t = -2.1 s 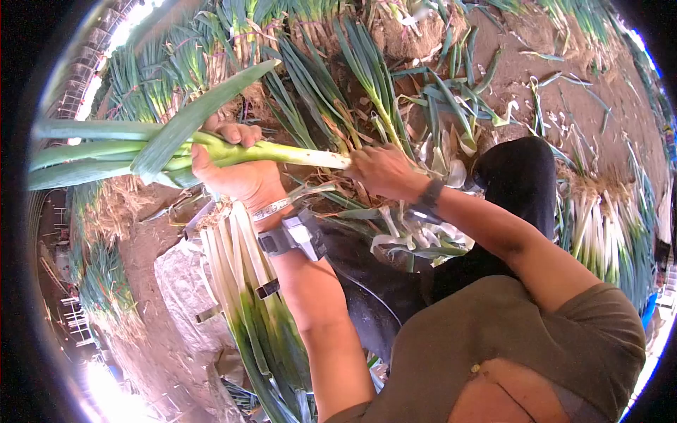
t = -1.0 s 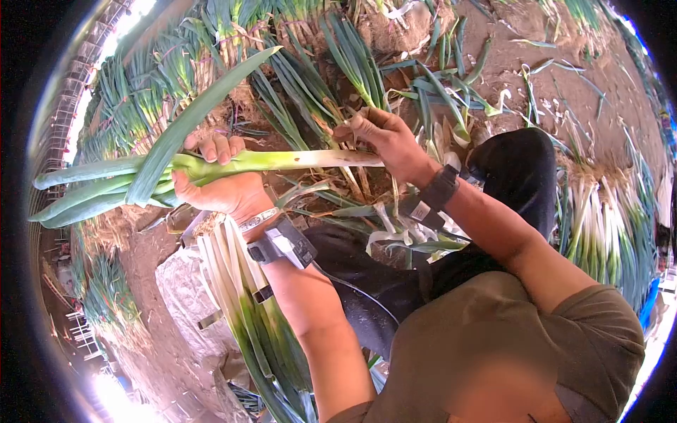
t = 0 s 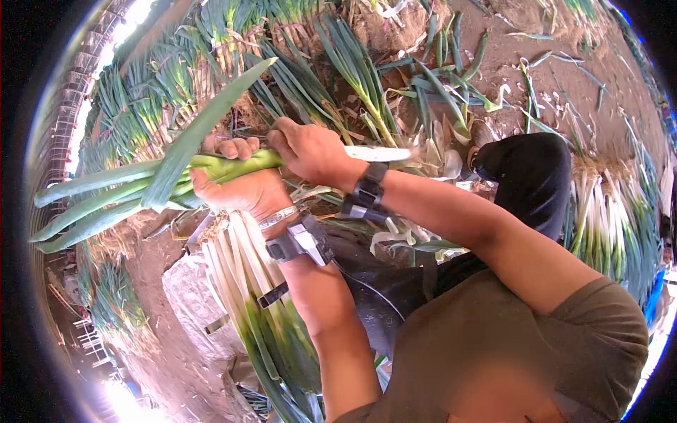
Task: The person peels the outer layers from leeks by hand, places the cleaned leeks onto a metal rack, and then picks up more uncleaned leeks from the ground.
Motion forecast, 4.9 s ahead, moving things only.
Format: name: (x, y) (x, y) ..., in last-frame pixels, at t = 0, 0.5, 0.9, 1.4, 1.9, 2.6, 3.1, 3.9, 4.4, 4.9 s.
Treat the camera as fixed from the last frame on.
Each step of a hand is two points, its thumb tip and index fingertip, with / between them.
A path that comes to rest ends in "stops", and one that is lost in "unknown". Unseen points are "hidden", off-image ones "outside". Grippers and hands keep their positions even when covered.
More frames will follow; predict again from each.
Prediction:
large leek with white stalk and green leaves: (238, 166) (250, 158) (246, 162) (245, 163) (253, 161) (255, 162) (255, 162) (259, 158) (278, 156) (280, 154)
left hand: (189, 171)/(214, 150) (193, 160)/(218, 138) (190, 166)/(216, 142) (187, 165)/(214, 141) (188, 168)/(211, 144) (193, 167)/(210, 146) (198, 160)/(216, 146) (197, 157)/(219, 145) (213, 149)/(230, 149) (215, 144)/(231, 143)
right hand: (273, 136)/(281, 135) (359, 141)/(357, 143) (326, 150)/(317, 153) (350, 153)/(336, 148) (372, 168)/(367, 151) (363, 164)/(365, 153) (360, 166)/(366, 157) (354, 171)/(347, 146) (353, 152)/(353, 136) (405, 166)/(404, 140)

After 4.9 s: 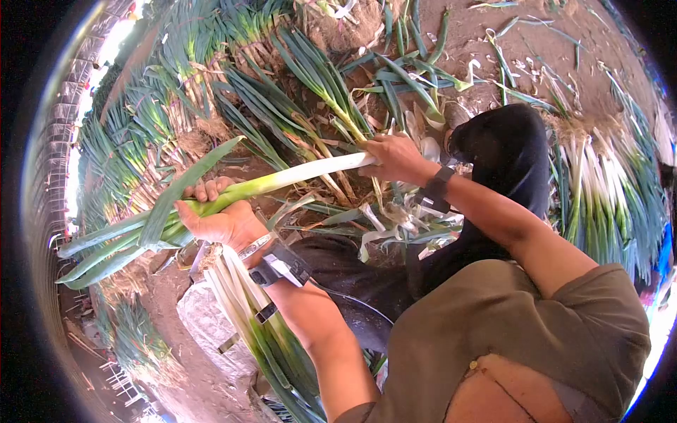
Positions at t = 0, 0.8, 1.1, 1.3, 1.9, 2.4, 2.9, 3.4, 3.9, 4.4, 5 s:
large leek with white stalk and green leaves: (235, 192) (206, 326) (237, 324) (248, 331) (264, 243) (278, 232) (271, 237) (287, 231) (290, 230) (282, 218) (282, 211)
long green outer leek leaf: hidden hidden hidden hidden (248, 137) (269, 136) (362, 69) (418, 91) stops
left hand: (175, 200)/(189, 196) (151, 366)/(150, 335) (186, 399)/(151, 329) (204, 375)/(178, 273) (217, 251)/(224, 194) (228, 224)/(247, 185) (232, 222)/(251, 208) (232, 215)/(252, 187) (221, 217)/(251, 181) (249, 226)/(228, 191) (292, 209)/(263, 186)
right hand: (365, 172)/(359, 146) (358, 211)/(365, 205) (349, 205)/(347, 199) (325, 252)/(312, 245) (303, 261)/(275, 235) (314, 246)/(282, 205) (438, 117)/(415, 93) (346, 254)/(318, 228) (349, 256)/(332, 232) (344, 236)/(337, 205) (341, 221)/(342, 203)

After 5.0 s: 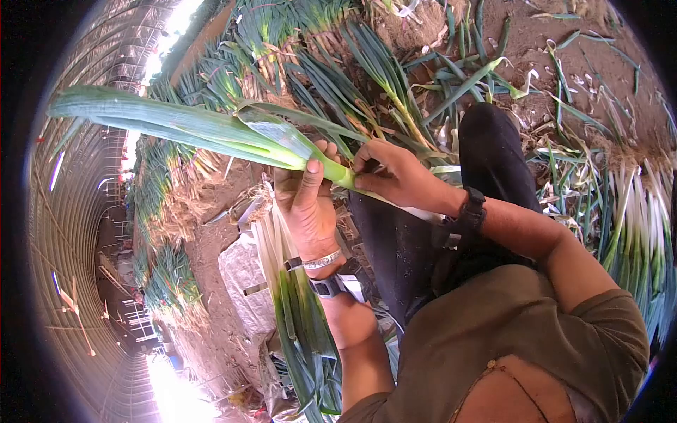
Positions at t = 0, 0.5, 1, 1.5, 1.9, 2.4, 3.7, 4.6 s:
large leek with white stalk and green leaves: (312, 164) (311, 170) (300, 182) (304, 184) (310, 182) (239, 211) (204, 270) (221, 298)
left hand: (316, 161)/(301, 144) (312, 159)/(282, 145) (289, 151)/(275, 142) (289, 152)/(275, 144) (296, 147)/(290, 145) (189, 191)/(193, 194) (174, 264)/(175, 264) (189, 297)/(192, 300)
right hand: (359, 182)/(361, 167) (368, 198)/(365, 187) (374, 215)/(375, 207) (429, 217)/(427, 210) (488, 240)/(487, 235) (495, 187)/(467, 162) (359, 188)/(356, 178) (397, 116)/(389, 116)

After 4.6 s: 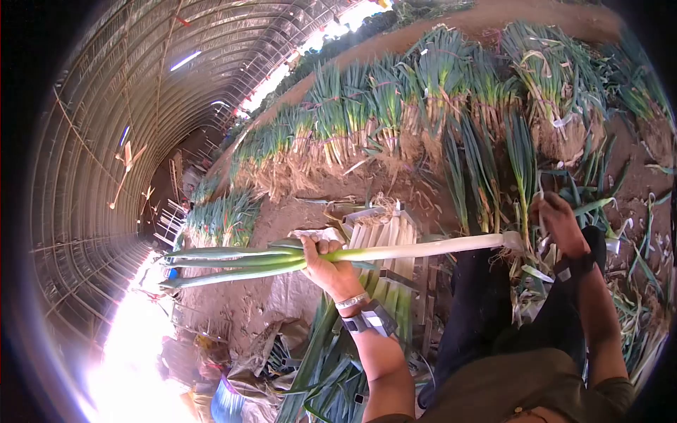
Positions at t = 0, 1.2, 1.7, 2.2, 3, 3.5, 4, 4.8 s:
large leek with white stalk and green leaves: (333, 256) (358, 233) (381, 238) (365, 233) (415, 214) (414, 221) (412, 229) (376, 240)
left hand: (305, 236)/(303, 240) (308, 231)/(322, 233) (353, 223)/(357, 219) (328, 235)/(343, 227) (357, 210)/(368, 199) (381, 210)/(365, 185) (368, 208)/(378, 211) (321, 227)/(335, 234)
right hand: (541, 206)/(535, 204) (500, 225)/(489, 198) (442, 216)/(436, 219) (528, 192)/(526, 199) (506, 206)/(504, 187) (479, 234)/(473, 195) (463, 235)/(468, 222) (561, 213)/(556, 199)

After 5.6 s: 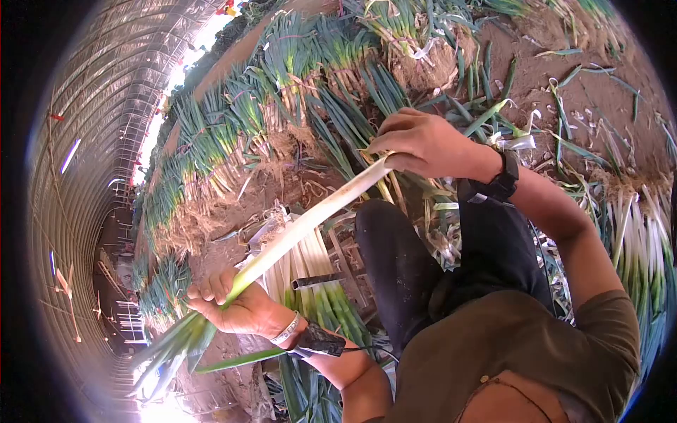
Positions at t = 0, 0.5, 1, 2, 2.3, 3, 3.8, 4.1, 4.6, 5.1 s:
large leek with white stalk and green leaves: (254, 270) (259, 286) (265, 300) (269, 303) (271, 305) (260, 309) (260, 310) (265, 309) (268, 309) (275, 308)
left hand: (188, 304)/(195, 297) (191, 318)/(194, 305) (196, 318)/(206, 305) (202, 328)/(205, 309) (204, 330)/(205, 309) (205, 331)/(203, 310) (207, 329)/(208, 317) (204, 331)/(211, 315) (204, 331)/(210, 313) (207, 337)/(210, 322)
right hand: (391, 159)/(379, 145) (375, 217)/(371, 206) (372, 247)/(369, 238) (369, 256)/(364, 245) (370, 258)/(368, 248) (365, 262)/(360, 253) (368, 257)/(368, 247) (384, 225)/(384, 218) (367, 256)/(365, 248) (440, 157)/(440, 151)

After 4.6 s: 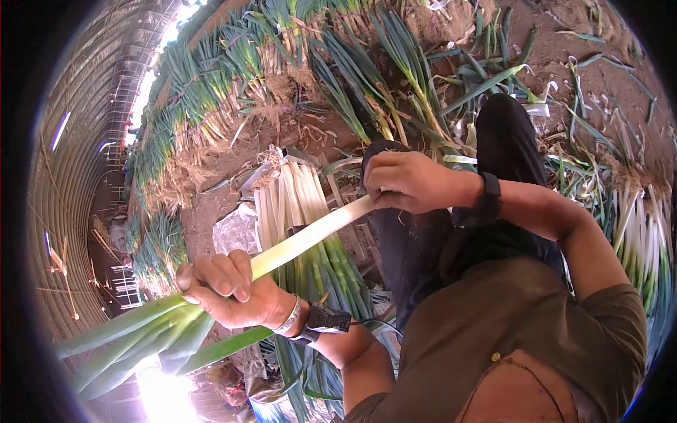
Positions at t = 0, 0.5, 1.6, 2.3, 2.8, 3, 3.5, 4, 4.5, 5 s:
large leek with white stalk and green leaves: (262, 263) (270, 263) (213, 249) (239, 291) (270, 272) (287, 269) (289, 272) (290, 257) (302, 252) (303, 250)
left hand: (183, 296)/(189, 273) (188, 303)/(191, 284) (140, 310)/(134, 282) (214, 368)/(213, 363) (303, 353)/(311, 345) (278, 308)/(268, 304) (284, 279)/(297, 273) (301, 269)/(291, 260) (310, 267)/(297, 255) (317, 259)/(303, 247)
right hand: (380, 201)/(380, 191) (470, 98)/(470, 92) (372, 158)/(361, 140) (285, 192)/(266, 185) (270, 195)/(262, 198) (274, 191)/(269, 196) (279, 187)/(265, 191) (278, 161)/(263, 157) (321, 105)/(312, 95) (346, 129)/(340, 119)

